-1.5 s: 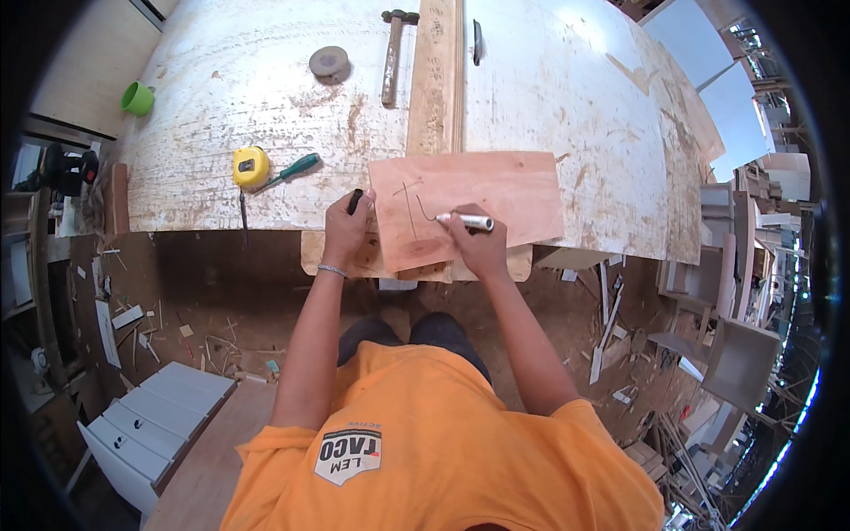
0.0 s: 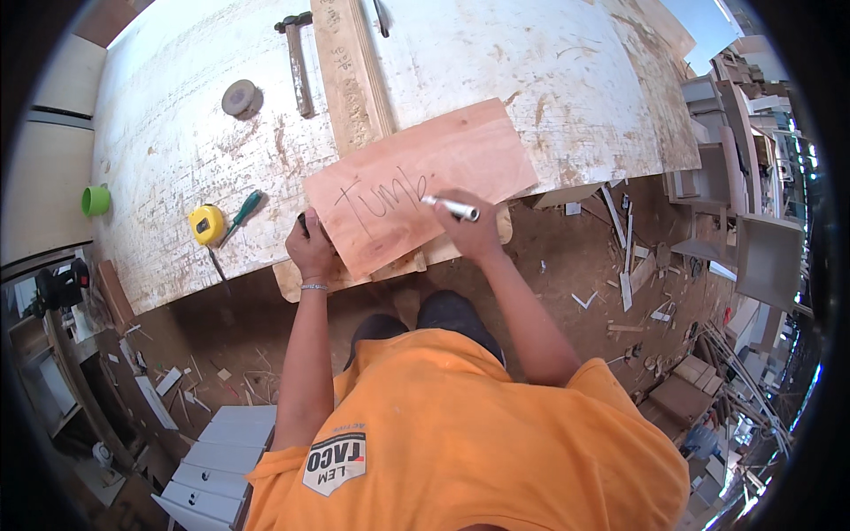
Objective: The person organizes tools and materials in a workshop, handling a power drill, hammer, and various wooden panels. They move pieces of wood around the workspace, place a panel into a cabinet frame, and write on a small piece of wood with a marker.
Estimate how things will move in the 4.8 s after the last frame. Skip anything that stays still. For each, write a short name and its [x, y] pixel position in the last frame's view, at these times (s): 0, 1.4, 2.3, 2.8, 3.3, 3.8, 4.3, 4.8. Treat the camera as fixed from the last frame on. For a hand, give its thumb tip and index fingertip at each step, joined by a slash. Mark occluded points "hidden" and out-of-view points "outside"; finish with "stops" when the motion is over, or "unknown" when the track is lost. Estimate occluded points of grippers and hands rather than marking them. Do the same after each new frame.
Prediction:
white whiteboard marker: [452, 207] [490, 189] [508, 160] [535, 174] [408, 251] [375, 378] [265, 459] [171, 425]
black marker cap: [303, 226] [301, 223] [303, 220] [309, 217] [341, 288] [373, 403] [288, 475] hidden
left hand: [309, 209]/[319, 226] [307, 209]/[317, 220] [308, 205]/[317, 218] [310, 202]/[318, 212] [350, 279]/[348, 263] [378, 398]/[362, 386] [287, 476]/[286, 465] [188, 445]/[187, 438]
right hand: [439, 205]/[438, 194] [474, 181]/[473, 175] [497, 160]/[498, 154] [521, 167]/[519, 166] [378, 272]/[379, 261] [372, 403]/[368, 392] [275, 475]/[277, 468] [176, 443]/[185, 438]

